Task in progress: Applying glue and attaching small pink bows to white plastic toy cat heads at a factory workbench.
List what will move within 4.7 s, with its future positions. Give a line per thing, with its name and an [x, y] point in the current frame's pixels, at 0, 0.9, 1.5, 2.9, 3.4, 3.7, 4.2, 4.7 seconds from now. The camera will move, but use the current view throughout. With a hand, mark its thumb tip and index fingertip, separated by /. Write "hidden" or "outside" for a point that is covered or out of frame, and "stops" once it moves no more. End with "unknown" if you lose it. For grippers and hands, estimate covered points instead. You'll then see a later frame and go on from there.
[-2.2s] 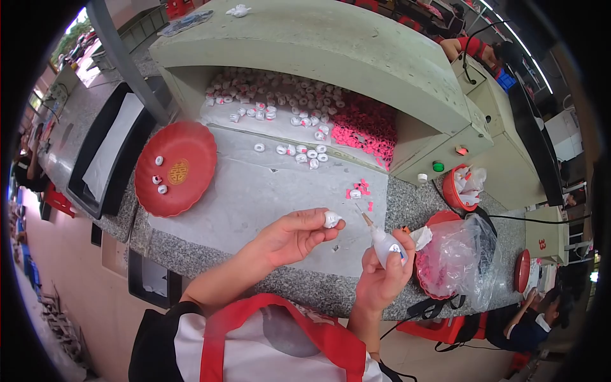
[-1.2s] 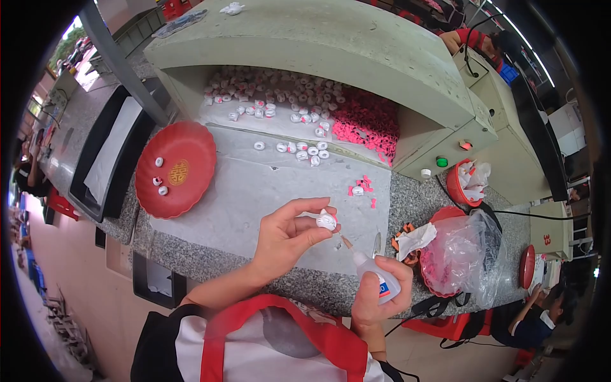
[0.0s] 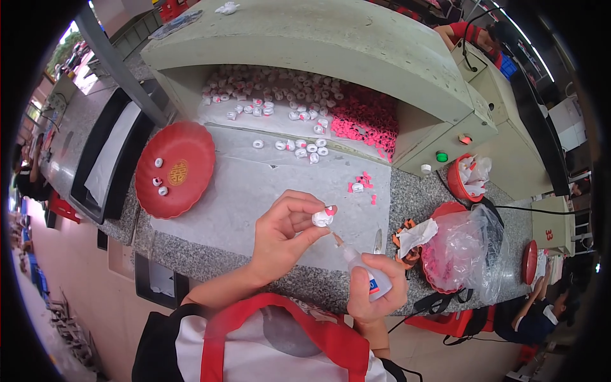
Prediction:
small glue bottle: [367, 273] [372, 277] [376, 262] [358, 232] [357, 239] [356, 237] [355, 243] [327, 221]
white toy cat head: [323, 218] [329, 219] [325, 214] [315, 207] [322, 214] [322, 215] [317, 226] [273, 218]
tiny pink bow-shaped piece: [350, 187] [350, 187] [350, 187] [324, 220] [330, 223] [330, 224] [326, 225] hidden
left hand: [322, 231]/[319, 208] [320, 232]/[322, 206] [317, 230]/[318, 204] [319, 223]/[320, 204] [319, 227]/[326, 210] [319, 228]/[326, 210] [313, 234]/[316, 215] [291, 229]/[289, 212]
right hand: [353, 269]/[370, 258] [358, 269]/[376, 259] [366, 262]/[375, 248] [330, 224]/[334, 217] [331, 230]/[336, 217] [330, 231]/[334, 219] [325, 235]/[334, 218] [300, 221]/[303, 215]

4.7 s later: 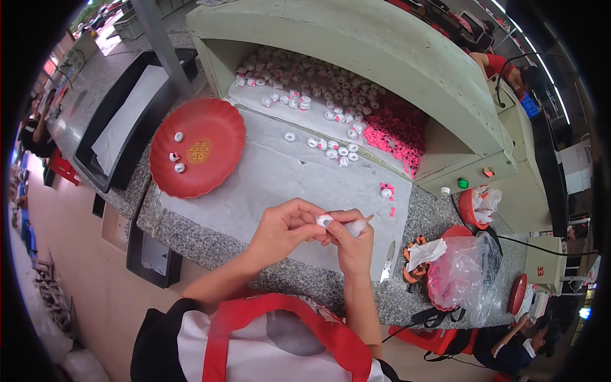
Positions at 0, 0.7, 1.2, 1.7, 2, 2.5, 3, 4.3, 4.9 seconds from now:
small glue bottle: [355, 227] [342, 224] [371, 231] [385, 277] [383, 275] [383, 274] [385, 276] [399, 258] [406, 239]
white toy cat head: [325, 221] [218, 151] [180, 162] stops
white toy cat head: [289, 137] [289, 137] [334, 186] [359, 219] [358, 218] [358, 219] [357, 217] [353, 215] [362, 220]
tiny pink bow-shaped piece: [392, 212] [392, 212] [392, 212] [392, 212] [392, 212] [392, 212] [392, 212] [392, 212] [373, 227]
left hand: [321, 230]/[321, 213] [227, 156]/[227, 139] [333, 192]/[340, 181] [349, 231]/[356, 208] [349, 229]/[357, 205] [348, 229]/[355, 205] [346, 227]/[353, 208] [346, 231]/[352, 209] [350, 232]/[355, 215]
right hand: [329, 223]/[332, 218] [320, 218]/[326, 213] [363, 240]/[378, 224] [378, 276]/[391, 263] [373, 272]/[389, 260] [373, 269]/[390, 257] [378, 271]/[392, 260] [390, 262]/[399, 252] [382, 228]/[384, 224]

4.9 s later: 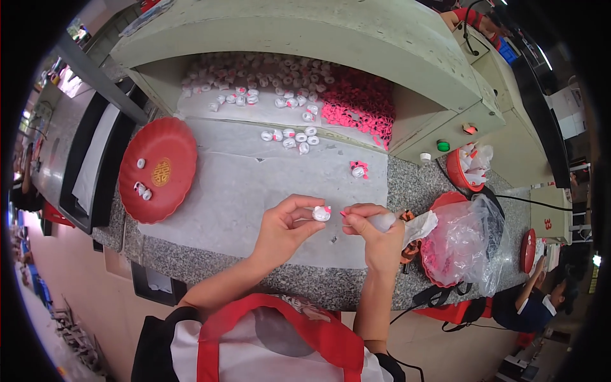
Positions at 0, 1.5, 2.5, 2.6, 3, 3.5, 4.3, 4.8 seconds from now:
small glue bottle: [383, 223] [354, 228] [304, 212] [309, 213] [341, 232] [365, 263] [352, 266] [355, 269]
white toy cat head: [322, 213] [319, 211] [212, 173] [195, 167] [162, 168] stops
white toy cat head: [266, 136] [266, 136] [266, 136] [266, 136] [260, 134] [313, 210] stops
tiny pink bow-shaped piece: [344, 214] [323, 214] hidden hidden hidden hidden hidden hidden
left hand: [318, 225]/[320, 206] [314, 218]/[322, 200] [215, 186]/[214, 175] [195, 174]/[193, 164] [262, 136]/[266, 125] [311, 224]/[313, 200] [306, 221]/[307, 198] [305, 223]/[304, 197]
right hand: [354, 214]/[355, 209] [324, 224]/[328, 209] [283, 213]/[291, 204] [283, 212]/[291, 202] [319, 230]/[331, 215] [363, 262]/[374, 242] [342, 260]/[356, 245] [342, 262]/[358, 248]

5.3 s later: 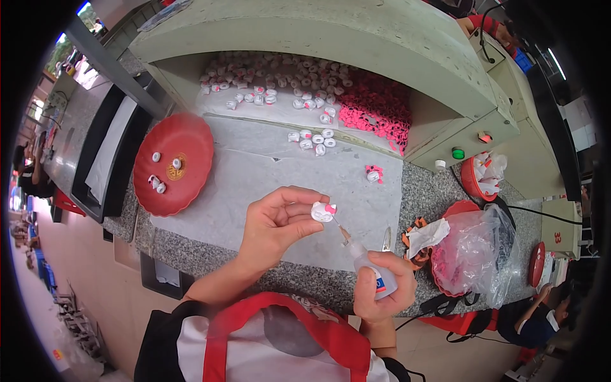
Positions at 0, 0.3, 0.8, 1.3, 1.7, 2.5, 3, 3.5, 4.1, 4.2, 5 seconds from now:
small glue bottle: [372, 272] [373, 271] [368, 267] [407, 256] [417, 262] [395, 206] [391, 194] [375, 209] [381, 249] [376, 251] [370, 250]
white toy cat head: [323, 211] [324, 207] [324, 209] [346, 213] [373, 231] [351, 218] [326, 206] [340, 219] [338, 230] stops
left hand: [318, 227]/[316, 198] [320, 225]/[318, 194] [317, 224]/[317, 194] [333, 224]/[335, 197] [360, 235]/[368, 217] [339, 227]/[348, 207] [319, 217]/[323, 197] [330, 229]/[335, 207] [331, 236]/[339, 215] stops
right hand: [361, 266]/[378, 253] [355, 271]/[367, 255] [357, 264]/[367, 250] [402, 248]/[406, 245] [412, 251]/[414, 253] [385, 196]/[392, 190] [382, 188]/[388, 187] [372, 209]/[378, 207] [347, 237]/[354, 231] [344, 237]/[352, 233] [343, 239]/[348, 227]

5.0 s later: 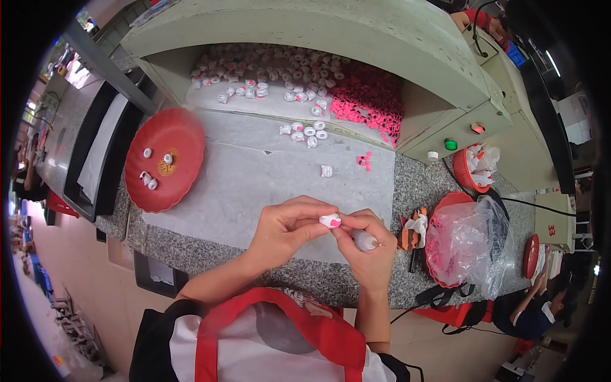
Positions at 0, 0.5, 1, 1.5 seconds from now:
small glue bottle: [364, 241] [364, 241] [345, 233] [410, 241]
white toy cat head: [330, 221] [329, 230] [315, 219] [343, 227]
left hand: [324, 228]/[332, 209] [323, 240]/[325, 215] [307, 224]/[308, 209] [337, 235]/[336, 223]
right hand: [336, 230]/[341, 218] [330, 237]/[337, 222] [312, 231]/[323, 217] [406, 238]/[414, 233]

